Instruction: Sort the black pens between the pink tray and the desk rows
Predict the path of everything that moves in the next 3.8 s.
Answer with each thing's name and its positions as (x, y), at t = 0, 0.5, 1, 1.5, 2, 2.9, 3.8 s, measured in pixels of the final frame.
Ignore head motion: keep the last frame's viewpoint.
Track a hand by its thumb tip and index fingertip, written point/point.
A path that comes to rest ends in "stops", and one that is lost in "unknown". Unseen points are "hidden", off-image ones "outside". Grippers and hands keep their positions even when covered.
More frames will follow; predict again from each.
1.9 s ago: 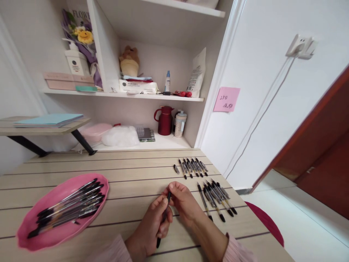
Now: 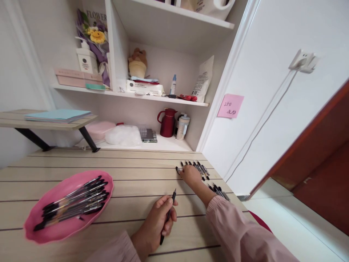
black pen: (168, 217) (167, 218) (167, 217) (168, 216) (165, 213) (174, 169) (180, 171)
left hand: (172, 198)/(176, 204) (171, 197)/(176, 204) (171, 198)/(176, 204) (170, 197)/(175, 203) (169, 196)/(172, 200) (157, 188)/(159, 183) (160, 189)/(163, 186)
right hand: (182, 173)/(184, 173) (182, 172)/(185, 172) (184, 171)/(186, 172) (182, 167)/(184, 166) (185, 165)/(185, 166) (182, 180)/(182, 180) (184, 173)/(186, 174)

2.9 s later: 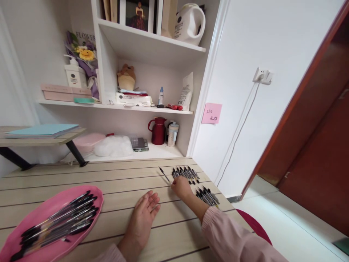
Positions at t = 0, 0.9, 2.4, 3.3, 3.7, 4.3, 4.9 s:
black pen: (165, 176) (172, 178) stops
left hand: (149, 197)/(151, 192) (151, 198)/(155, 195) (151, 197)/(155, 195) (152, 198)/(155, 195) (152, 197)/(155, 195) (167, 207)/(166, 205) (108, 194)/(109, 194)
right hand: (173, 186)/(173, 187) (176, 180)/(178, 181) (177, 182)/(178, 183) (176, 185)/(178, 185) (175, 189)/(178, 189) (160, 248)/(161, 246) (161, 252)/(162, 249)

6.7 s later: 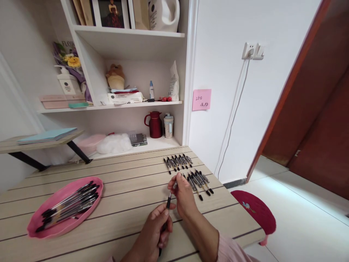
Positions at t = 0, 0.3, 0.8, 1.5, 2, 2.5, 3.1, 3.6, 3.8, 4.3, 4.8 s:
pen cap: (175, 185) (191, 168) (181, 182) (179, 182) (184, 183) (184, 187) stops
small metal pen tip: (170, 194) (166, 193) (166, 194) (166, 193) (167, 193) (167, 193) (168, 193) (167, 195) (166, 193) (171, 183) hidden
right hand: (180, 174)/(173, 182) (188, 174)/(186, 174) (185, 189)/(183, 184) (181, 185)/(183, 187) (187, 185)/(191, 189) (167, 190)/(170, 199) (168, 189)/(165, 196) (166, 190)/(166, 197) (166, 189)/(166, 197) (172, 182)/(170, 183) (189, 191)/(188, 191)

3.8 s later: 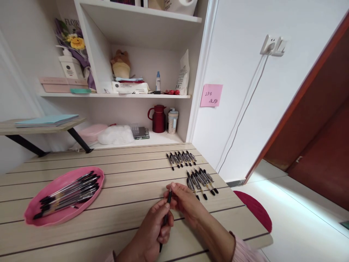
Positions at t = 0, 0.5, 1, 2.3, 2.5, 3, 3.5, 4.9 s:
black pen: (165, 218) (166, 218) (166, 221) (166, 221) (166, 221) (166, 221) (170, 211) (188, 187)
small metal pen tip: (171, 189) (176, 179) hidden hidden hidden hidden hidden hidden
left hand: (172, 204)/(172, 207) (172, 205)/(173, 206) (172, 205)/(175, 206) (173, 206)/(176, 206) (173, 206)/(176, 206) (171, 205)/(175, 206) (176, 199)/(175, 202) (188, 180)/(186, 180)
right hand: (172, 185)/(170, 192) (178, 178)/(175, 179) (194, 188)/(192, 188) (203, 193)/(205, 198) (206, 191)/(208, 198) (202, 195)/(204, 200) (207, 197)/(212, 206) (208, 208)/(210, 219)

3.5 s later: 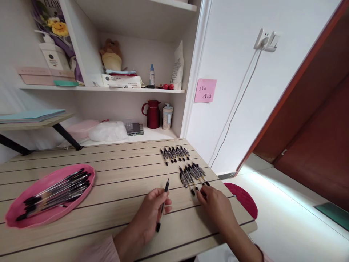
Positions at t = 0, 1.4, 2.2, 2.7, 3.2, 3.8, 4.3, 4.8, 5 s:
black pen: (162, 206) (181, 182) stops
black pen: hidden hidden hidden hidden (76, 173) (159, 202) (154, 201) stops
pen cap: hidden hidden hidden hidden (92, 159) (168, 179) (181, 166) (174, 188) (174, 186)
left hand: (169, 194)/(167, 197) (182, 175)/(180, 175) (128, 166)/(128, 166) unknown
right hand: (199, 190)/(203, 199) (199, 201)/(202, 211) (199, 202)/(202, 211) (199, 202)/(202, 211) (199, 203)/(201, 210) (163, 176)/(161, 187) (177, 169)/(180, 163) (179, 175)/(178, 178) (174, 181)/(177, 183)

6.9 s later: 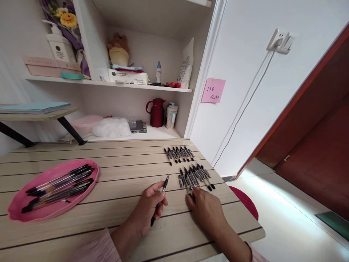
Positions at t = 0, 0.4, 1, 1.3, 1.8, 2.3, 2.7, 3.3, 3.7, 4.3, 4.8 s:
black pen: (160, 200) (161, 200) (166, 205) (166, 205) (166, 205) (165, 206) (166, 206) (163, 201) (164, 202) (173, 196) (176, 184)
small metal pen tip: (168, 177) (170, 177) (177, 183) (178, 183) (177, 182) (175, 184) (186, 168) hidden hidden hidden hidden
left hand: (166, 193)/(166, 183) (167, 191)/(168, 184) (173, 197)/(175, 198) (172, 196)/(175, 197) (171, 196)/(174, 197) (171, 195)/(174, 197) (171, 196)/(174, 195) (169, 190)/(169, 188) (170, 191)/(170, 189) (176, 187)/(175, 186) (177, 177)/(176, 173)
right hand: (191, 195)/(194, 199) (188, 194)/(192, 202) (179, 180)/(176, 186) (180, 179)/(175, 183) (178, 180)/(174, 183) (177, 181)/(175, 186) (191, 169)/(190, 169) (190, 192)/(184, 192) (187, 191)/(185, 195) (195, 194)/(196, 199) (191, 193)/(194, 197)

